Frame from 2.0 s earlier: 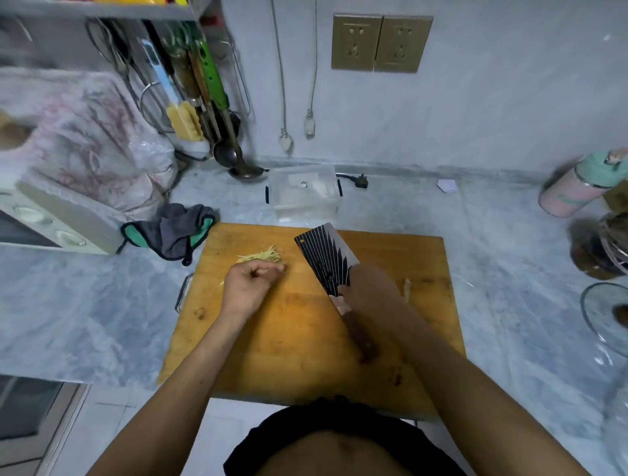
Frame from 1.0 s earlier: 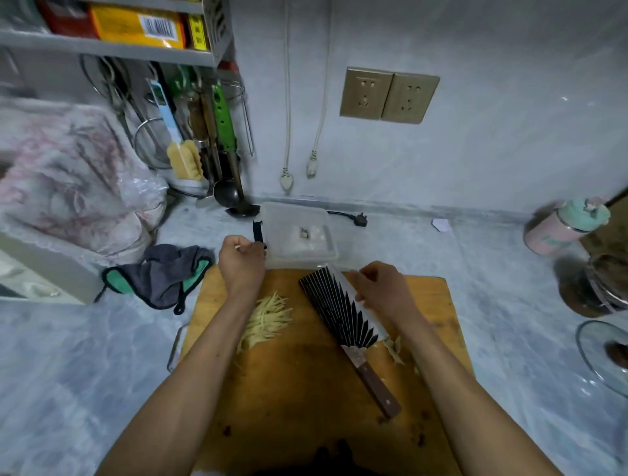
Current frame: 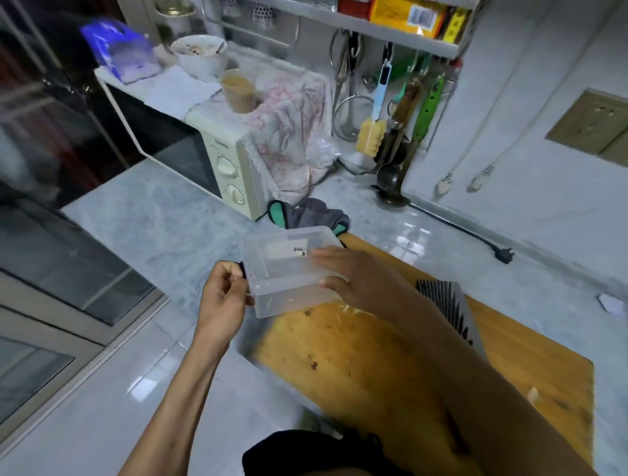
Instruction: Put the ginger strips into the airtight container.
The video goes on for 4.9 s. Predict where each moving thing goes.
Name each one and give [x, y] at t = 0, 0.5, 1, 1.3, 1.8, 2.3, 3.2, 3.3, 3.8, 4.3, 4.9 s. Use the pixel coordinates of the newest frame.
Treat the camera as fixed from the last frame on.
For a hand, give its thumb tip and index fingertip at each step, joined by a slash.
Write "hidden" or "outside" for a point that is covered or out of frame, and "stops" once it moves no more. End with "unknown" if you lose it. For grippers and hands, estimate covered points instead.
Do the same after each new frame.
cleaver with black striped blade: [451, 312] [451, 312] [451, 312] [451, 312] [451, 312] [451, 312] [462, 345] [466, 346] [471, 339] [448, 334] [399, 313]
clear plastic container with black clips: [292, 278] [243, 265] [235, 267] [237, 264] [242, 260] [254, 264] stops
clear plastic lid: [292, 257] [327, 242] [301, 270] [291, 282] [263, 275] [265, 276] hidden hidden hidden hidden hidden
left hand: [238, 278]/[240, 281] [201, 298]/[203, 290] [212, 312]/[213, 306] [236, 304]/[229, 289] [237, 292]/[236, 297] [258, 298]/[253, 285] [372, 351]/[384, 352] [372, 355]/[384, 356] [360, 363]/[374, 366] [340, 316]/[315, 304] [363, 277]/[341, 270]
right hand: [320, 277]/[311, 254] [360, 238]/[347, 250] [313, 282]/[315, 285] [303, 299]/[304, 304] [282, 300]/[288, 294] [327, 298]/[325, 311] [455, 398]/[464, 395] [458, 396]/[469, 392] [496, 372]/[481, 400] [467, 358]/[455, 388] [426, 330]/[430, 355]

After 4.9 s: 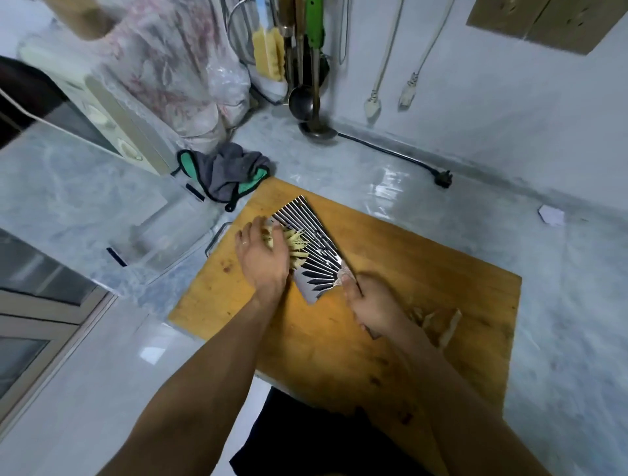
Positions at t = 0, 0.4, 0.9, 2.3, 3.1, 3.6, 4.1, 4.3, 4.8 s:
cleaver with black striped blade: [316, 257] [302, 267] [209, 229] [194, 217] [348, 322] [284, 299] [176, 227] [170, 219] [173, 203]
pile of yellow ginger strips: [289, 245] [297, 249] [219, 204] [145, 230] stops
left hand: [275, 224]/[259, 219] [290, 230]/[283, 226] [206, 185]/[204, 183] [135, 214]/[150, 208] [264, 284]/[256, 262] [274, 273]/[270, 253] [170, 207]/[177, 198] [145, 225]/[156, 219] [125, 239]/[153, 230]
right hand: [344, 271]/[348, 295] [322, 283]/[324, 308] [224, 238]/[232, 271] [193, 244]/[201, 282] [359, 358]/[337, 381] [290, 335]/[280, 360] [191, 245]/[190, 282] [181, 232]/[190, 272] [176, 216]/[181, 256]

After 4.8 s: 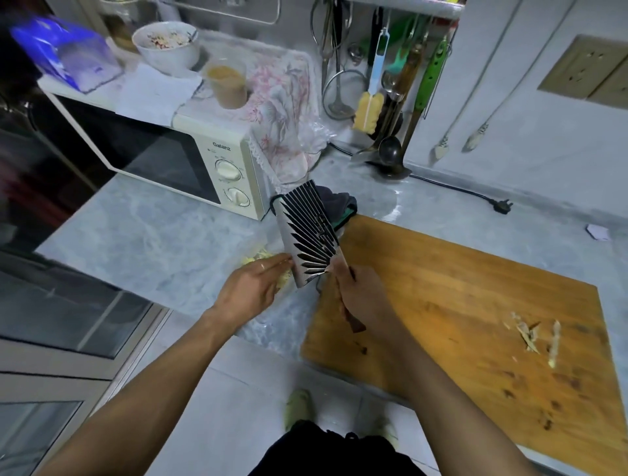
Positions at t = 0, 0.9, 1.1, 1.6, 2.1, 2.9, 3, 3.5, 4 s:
cleaver with black striped blade: [312, 243] [408, 296] [425, 300] [420, 306] [425, 302] stops
clear plastic container with black clips: [265, 257] [265, 257] [265, 257] [265, 257] [276, 267] [354, 271] [363, 272] [332, 290] [326, 297]
clear plastic lid: hidden hidden hidden hidden hidden [272, 281] [272, 281] [300, 262] [324, 290]
pile of yellow ginger strips: [261, 259] [261, 259] [261, 259] [261, 259] [264, 270] [345, 269] [354, 269] [327, 292] [325, 295]
left hand: [271, 280]/[287, 269] [339, 297]/[343, 294] [363, 310]/[366, 309] [376, 317]/[382, 313] [269, 287]/[266, 322] [295, 289]/[269, 271] [295, 305]/[261, 263] [277, 270]/[291, 256] [313, 320]/[323, 316]
right hand: [335, 255]/[336, 291] [416, 326]/[419, 349] [432, 331]/[435, 353] [438, 341]/[445, 354] [376, 309]/[390, 324] [385, 294]/[383, 295] [388, 295]/[387, 295] [361, 301]/[370, 302] [379, 299]/[364, 304]

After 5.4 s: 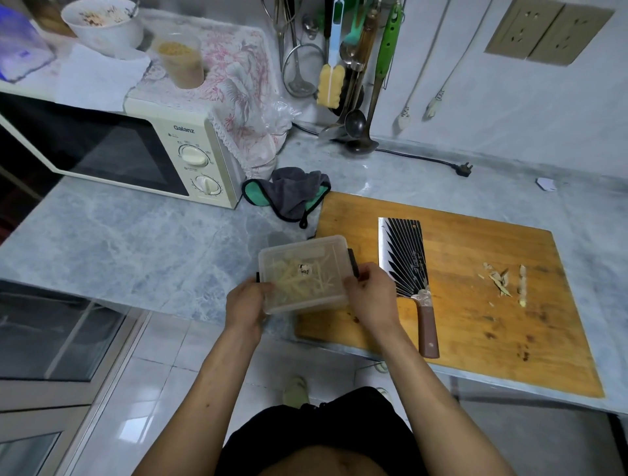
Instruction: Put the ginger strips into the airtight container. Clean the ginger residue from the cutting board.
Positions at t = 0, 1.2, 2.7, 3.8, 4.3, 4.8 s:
clear plastic container with black clips: [306, 277] [292, 280] [222, 242] [416, 180] [418, 181] [423, 172]
clear plastic lid: [305, 270] [291, 272] [220, 236] [417, 171] [419, 170] [426, 158]
pile of yellow ginger strips: [299, 278] [284, 284] [217, 253] [411, 179] [418, 180] [421, 165]
left hand: [275, 294]/[276, 277] [249, 291]/[244, 280] [239, 267]/[233, 284] [401, 164]/[393, 172] [426, 190]/[435, 177] [440, 178]/[441, 168]
right hand: [349, 276]/[351, 275] [337, 265]/[330, 261] [365, 285]/[360, 293] [502, 183]/[497, 191] [509, 199]/[503, 208] [512, 202]/[508, 206]

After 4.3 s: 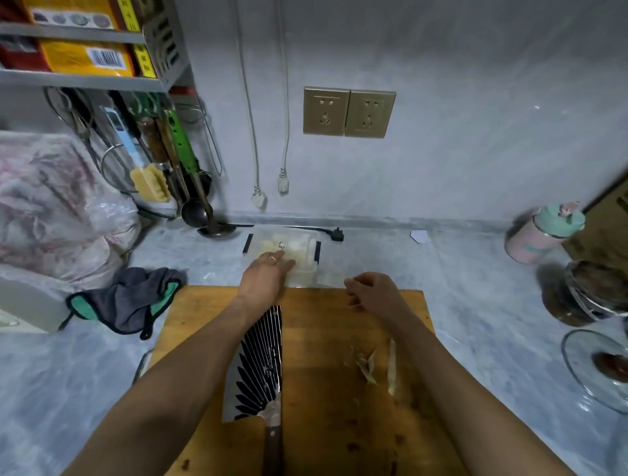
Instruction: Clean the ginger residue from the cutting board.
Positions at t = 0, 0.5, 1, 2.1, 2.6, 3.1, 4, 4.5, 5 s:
cleaver with black striped blade: [258, 378] [258, 378] [258, 378] [218, 418] [201, 435] [261, 387] [235, 359] [336, 374] [425, 338]
clear plastic lid: [282, 246] [283, 234] stops
pile of yellow ginger strips: [285, 255] [281, 240] [276, 247] stops
left hand: [280, 272]/[291, 255] [286, 260]/[290, 246] [211, 401]/[221, 397] [152, 420]/[156, 400] [159, 414]/[157, 394] [186, 400]/[185, 382] [199, 365]/[197, 351] [252, 370]/[247, 357] [316, 374]/[304, 360]
right hand: [346, 279]/[345, 287] [343, 285]/[343, 289] [294, 383]/[303, 388] [227, 450]/[227, 468] [218, 467]/outside [275, 418]/[273, 440] [249, 387]/[251, 413] [353, 400]/[353, 409] [455, 384]/[452, 372]

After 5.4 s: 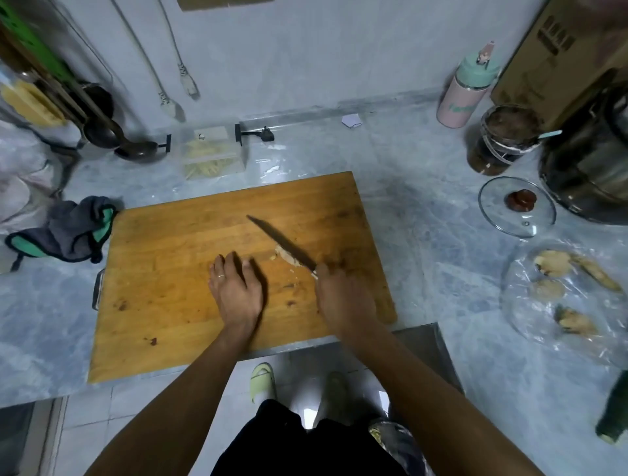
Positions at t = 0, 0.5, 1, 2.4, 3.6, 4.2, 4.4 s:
cleaver with black striped blade: [289, 248] [294, 264] [324, 259] [323, 268] [303, 391] outside outside
pale ginger peel scraps: [289, 258] [270, 256] [290, 259] [305, 276] hidden hidden hidden
left hand: [244, 260]/[231, 254] [253, 266]/[238, 256] [244, 264]/[230, 254] [291, 239]/[278, 230] [303, 359]/[308, 342] outside outside
right hand: [321, 277]/[319, 267] [318, 294]/[319, 279] [336, 301]/[340, 290] [331, 289]/[328, 307] [298, 422]/[293, 447] outside outside

